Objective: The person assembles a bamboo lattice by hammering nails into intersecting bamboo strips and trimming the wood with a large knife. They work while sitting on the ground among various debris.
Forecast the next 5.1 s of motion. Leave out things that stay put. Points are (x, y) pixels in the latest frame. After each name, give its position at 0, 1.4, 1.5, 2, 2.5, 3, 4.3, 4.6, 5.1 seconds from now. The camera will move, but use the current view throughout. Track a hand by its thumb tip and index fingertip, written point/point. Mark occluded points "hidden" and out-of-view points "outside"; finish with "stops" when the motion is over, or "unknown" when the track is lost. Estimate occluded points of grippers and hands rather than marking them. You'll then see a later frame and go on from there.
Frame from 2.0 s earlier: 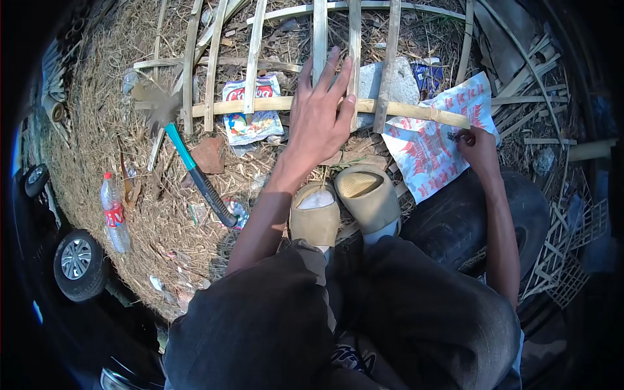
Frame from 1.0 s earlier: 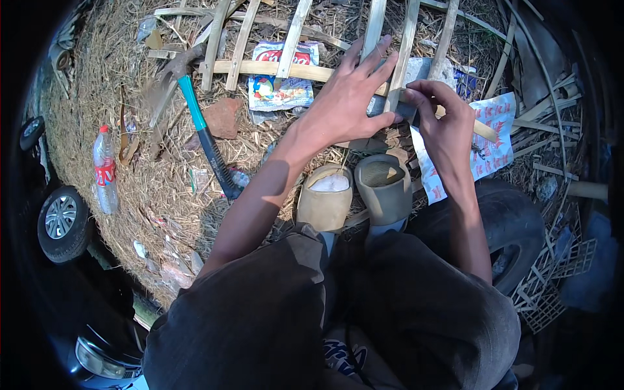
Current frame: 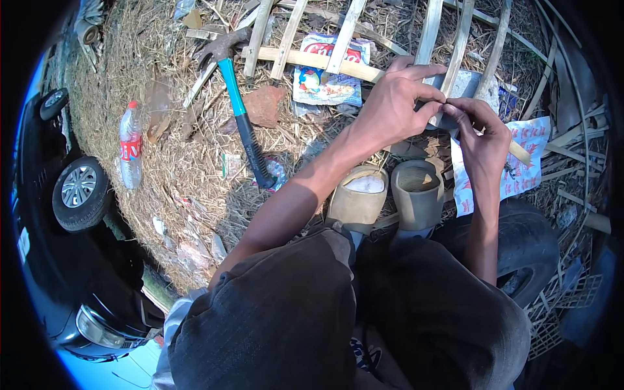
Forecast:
claw hammer with teal and black handle: (239, 108) (239, 108) (239, 108) (240, 100) (279, 102) (321, 216) (477, 94) stops
small metal nail: (445, 102) (438, 112) (430, 108) (438, 109) (442, 107) (449, 109) (445, 102) stops
right hand: (453, 109)/(454, 101) (253, 174)/(249, 158) (257, 170)/(255, 155) (257, 178)/(251, 163) (324, 163)/(322, 148) (379, 227)/(386, 205) (448, 103)/(448, 108) (450, 101)/(449, 107) (453, 102)/(450, 109)

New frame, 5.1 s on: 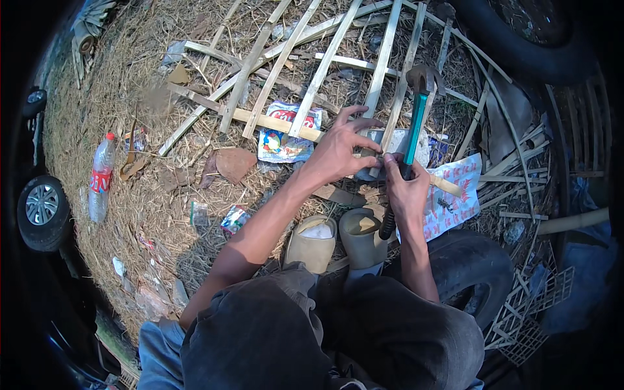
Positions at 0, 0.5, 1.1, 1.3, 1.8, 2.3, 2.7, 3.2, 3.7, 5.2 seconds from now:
claw hammer with teal and black handle: (410, 147) (410, 144) (448, 173) (452, 187) (436, 213) (420, 204) (432, 212) (420, 207) (424, 207) (430, 209)
right hand: (388, 155)/(386, 162) (387, 155)/(386, 161) (431, 174)/(417, 186) (453, 195)/(434, 223) (430, 227)/(428, 247) (419, 220)/(417, 239) (426, 221)/(417, 243) (418, 221)/(411, 243) (424, 220)/(414, 242) (424, 221)/(412, 242)

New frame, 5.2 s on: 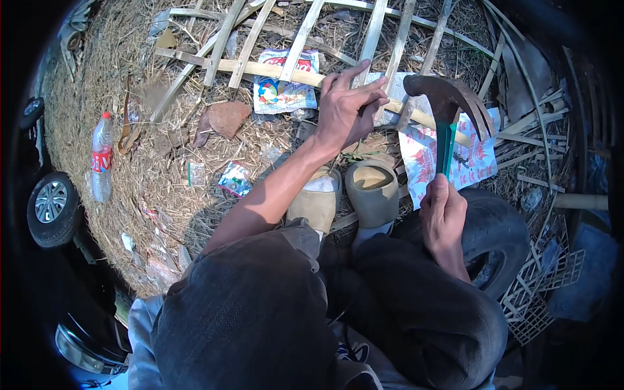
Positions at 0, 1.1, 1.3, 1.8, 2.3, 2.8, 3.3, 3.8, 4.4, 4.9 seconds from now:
claw hammer with teal and black handle: (444, 159) (429, 156) (423, 157) (435, 156) (436, 152) (434, 154) (439, 163) (417, 153) (373, 171) (382, 179)
left hand: (378, 103)/(387, 89) (383, 120)/(351, 70) (379, 118)/(344, 69) (379, 120)/(336, 73) (381, 119)/(340, 76) (382, 115)/(341, 76) (370, 106)/(324, 90) (363, 103)/(325, 82) (334, 95)/(314, 72) (363, 109)/(326, 82)
right hand: (437, 174)/(423, 198) (429, 175)/(416, 200) (426, 173)/(413, 199) (438, 171)/(420, 197) (439, 168)/(417, 197) (436, 161)/(412, 183) (437, 178)/(410, 197) (418, 168)/(396, 190) (370, 181)/(361, 187) (377, 189)/(363, 199)

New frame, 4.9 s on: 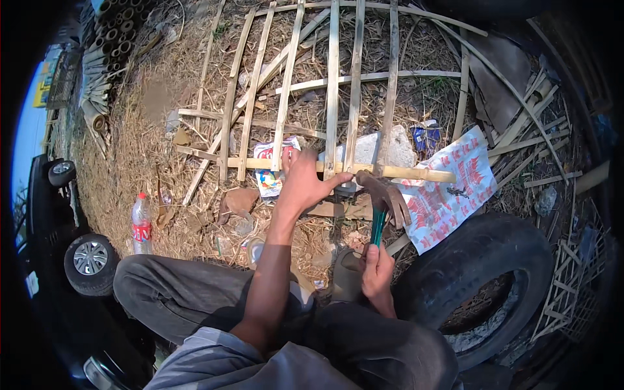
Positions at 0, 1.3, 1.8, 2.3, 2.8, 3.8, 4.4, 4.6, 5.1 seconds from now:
claw hammer with teal and black handle: (376, 234) (397, 213) (390, 215) (382, 215) (399, 217) (388, 218) (400, 223) (400, 223) (414, 234)
left hand: (347, 177)/(314, 160) (358, 176)/(322, 157) (360, 177)/(321, 155) (355, 176)/(321, 156) (361, 177)/(320, 157) stops
right hand: (372, 244)/(364, 254) (395, 232)/(382, 247) (386, 230)/(375, 249) (380, 229)/(370, 249) (396, 233)/(382, 248) (393, 228)/(378, 251) (401, 233)/(383, 254) (403, 234)/(385, 254) (408, 241)/(388, 254)

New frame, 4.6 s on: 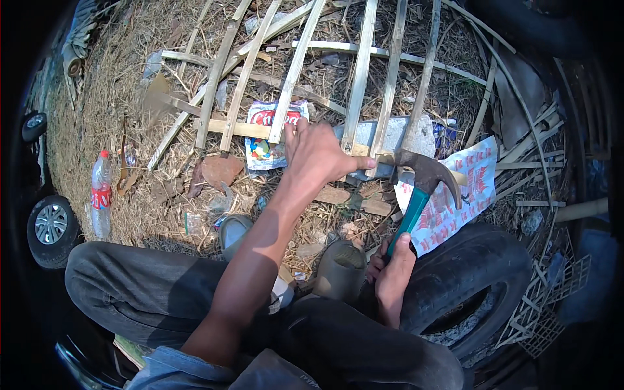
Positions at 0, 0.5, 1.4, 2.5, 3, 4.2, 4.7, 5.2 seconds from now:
claw hammer with teal and black handle: (409, 221) (426, 236) (404, 219) (397, 214) (420, 217) (411, 214) (423, 216) (420, 220)
left hand: (371, 165)/(326, 140) (367, 166)/(329, 135) (372, 165)/(325, 145) (370, 165)/(325, 142) (372, 162)/(318, 140) (373, 162)/(319, 137) (371, 161)/(317, 142) (379, 160)/(389, 134)
right hand: (413, 235)/(386, 252) (422, 244)/(391, 254) (402, 239)/(383, 254) (404, 221)/(376, 245) (423, 225)/(391, 245) (417, 222)/(389, 244) (429, 225)/(397, 244) (425, 229)/(396, 249)

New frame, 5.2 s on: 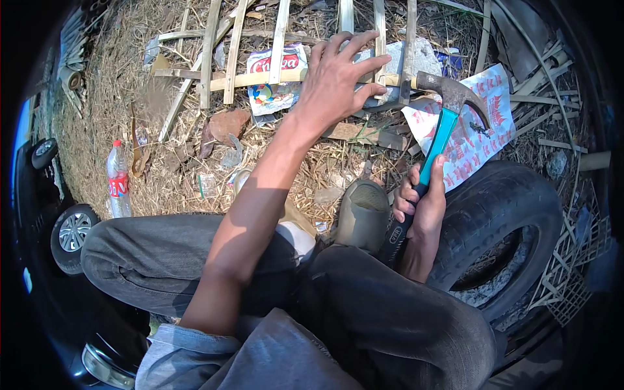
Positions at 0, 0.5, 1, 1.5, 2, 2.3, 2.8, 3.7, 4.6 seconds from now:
claw hammer with teal and black handle: (437, 147) (429, 144) (419, 143) (422, 141) (422, 151) (412, 142) (404, 141) (431, 148) (415, 137)
left hand: (383, 89)/(389, 62) (384, 105)/(387, 72) (383, 105)/(386, 73) (382, 82)/(383, 72) (382, 82)/(385, 70) (384, 78)/(384, 70) (375, 79)/(378, 69) (377, 94)/(383, 63) (386, 90)/(388, 62)
right hand: (445, 157)/(416, 182) (438, 153)/(407, 178) (427, 150)/(399, 179) (431, 150)/(400, 179) (420, 161)/(396, 188) (411, 156)/(391, 180) (410, 156)/(387, 184) (435, 157)/(400, 178) (417, 149)/(395, 176)

